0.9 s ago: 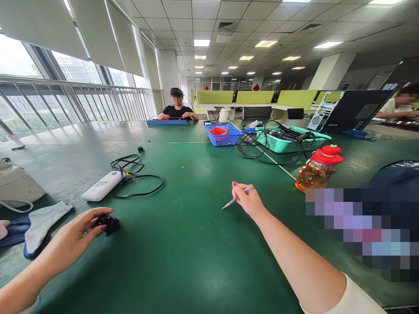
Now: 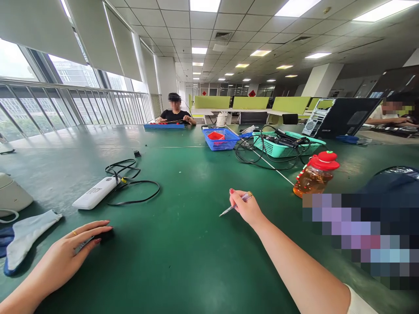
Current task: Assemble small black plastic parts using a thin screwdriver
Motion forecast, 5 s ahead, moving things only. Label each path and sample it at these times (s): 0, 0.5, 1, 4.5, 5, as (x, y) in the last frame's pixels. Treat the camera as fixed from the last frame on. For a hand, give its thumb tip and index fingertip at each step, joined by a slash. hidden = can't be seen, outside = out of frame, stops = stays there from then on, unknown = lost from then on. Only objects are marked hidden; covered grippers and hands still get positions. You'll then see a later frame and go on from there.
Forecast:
left hand: (100, 240)/(110, 229) (96, 241)/(108, 229) (96, 241)/(108, 229) (92, 233)/(99, 225) (92, 237)/(101, 226)

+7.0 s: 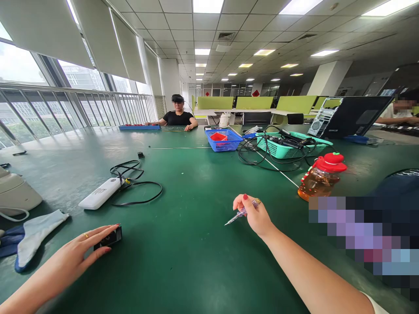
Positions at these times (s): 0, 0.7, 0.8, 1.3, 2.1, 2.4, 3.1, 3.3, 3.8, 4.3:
flat black plastic frame: (109, 238) (108, 239) (108, 238) (108, 237) (107, 236) (106, 236) (111, 231) (112, 231) (113, 231) (202, 211)
black plastic switch housing: (113, 239) (113, 239) (114, 238) (113, 235) (112, 234) (112, 233) (115, 229) (116, 229) (118, 230) (205, 212)
left hand: (108, 247)/(117, 225) (110, 244)/(118, 225) (110, 245)/(118, 225) (110, 243)/(117, 222) (110, 241)/(114, 222) (111, 240)/(114, 221) (115, 233)/(117, 215) (115, 234)/(117, 217) (115, 234)/(117, 223) (203, 216)/(206, 208)
right hand: (243, 194)/(235, 211) (239, 198)/(235, 215) (238, 198)/(234, 215) (238, 199)/(234, 217) (238, 200)/(234, 217) (238, 200)/(234, 216) (238, 201)/(235, 217) (238, 200)/(235, 217) (239, 200)/(236, 217) (230, 205)/(230, 215)

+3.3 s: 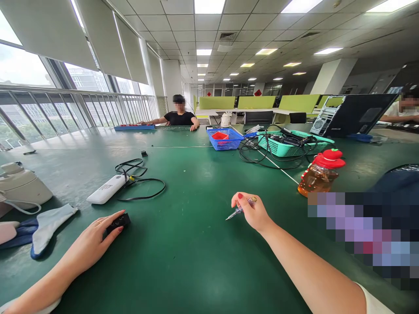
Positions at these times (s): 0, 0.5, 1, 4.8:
thin clear-handled screwdriver: (240, 209) (240, 209) (237, 202) (213, 233)
flat black plastic frame: (118, 223) (119, 224) (203, 206) (205, 204)
black plastic switch housing: (122, 222) (124, 223) (205, 206) (207, 206)
left hand: (121, 226)/(123, 211) (121, 226)/(123, 217) (204, 209)/(207, 203) (209, 206)/(208, 186)
right hand: (237, 193)/(235, 210) (238, 193)/(235, 210) (229, 198)/(230, 208) unknown

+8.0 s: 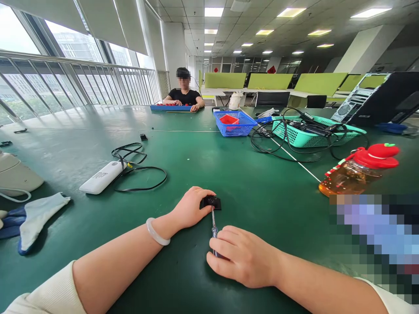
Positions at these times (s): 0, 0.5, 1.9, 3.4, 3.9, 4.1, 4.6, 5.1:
thin clear-handled screwdriver: (214, 230) (215, 230) (243, 191) (238, 196) (237, 196) (236, 195) (236, 200) (226, 205)
right hand: (220, 256)/(210, 259) (219, 247)/(214, 246) (249, 189)/(251, 188) (241, 198)/(239, 191) (232, 197)/(230, 195) (232, 197)/(230, 195) (230, 201)/(231, 202) (218, 204)/(222, 207)

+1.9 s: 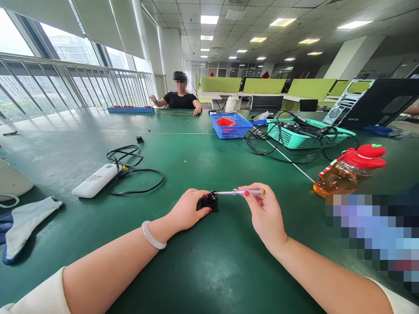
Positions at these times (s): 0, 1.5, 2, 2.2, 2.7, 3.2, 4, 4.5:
thin clear-handled screwdriver: (240, 192) (236, 197) (234, 197) (233, 197) (233, 201) (223, 207) (227, 197) (241, 186)
flat black plastic frame: (208, 205) (207, 206) (208, 205) (207, 205) (208, 205) (205, 205) (205, 205) (199, 197)
left hand: (209, 209)/(212, 196) (210, 211)/(214, 198) (209, 211)/(214, 198) (210, 211)/(214, 198) (210, 214)/(213, 196) (212, 213)/(213, 197) (212, 210)/(214, 197) (197, 196)/(202, 192)
right hand: (246, 190)/(248, 189) (238, 199)/(237, 192) (230, 198)/(228, 197) (229, 198)/(227, 196) (227, 202)/(228, 203) (216, 206)/(219, 208) (218, 198)/(220, 202) (236, 184)/(238, 186)

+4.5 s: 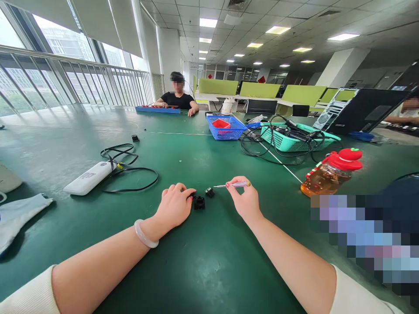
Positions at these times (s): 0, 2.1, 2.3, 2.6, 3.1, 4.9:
flat black plastic frame: (192, 195) (91, 208) (80, 215) (78, 228) (69, 233) hidden
black plastic switch housing: (199, 203) (95, 222) (92, 223) (92, 223) (92, 223) (100, 218)
left hand: (191, 195)/(195, 191) (104, 208)/(108, 200) (93, 208)/(95, 196) (81, 216)/(92, 206) (77, 218)/(93, 211) (98, 228)/(107, 218)

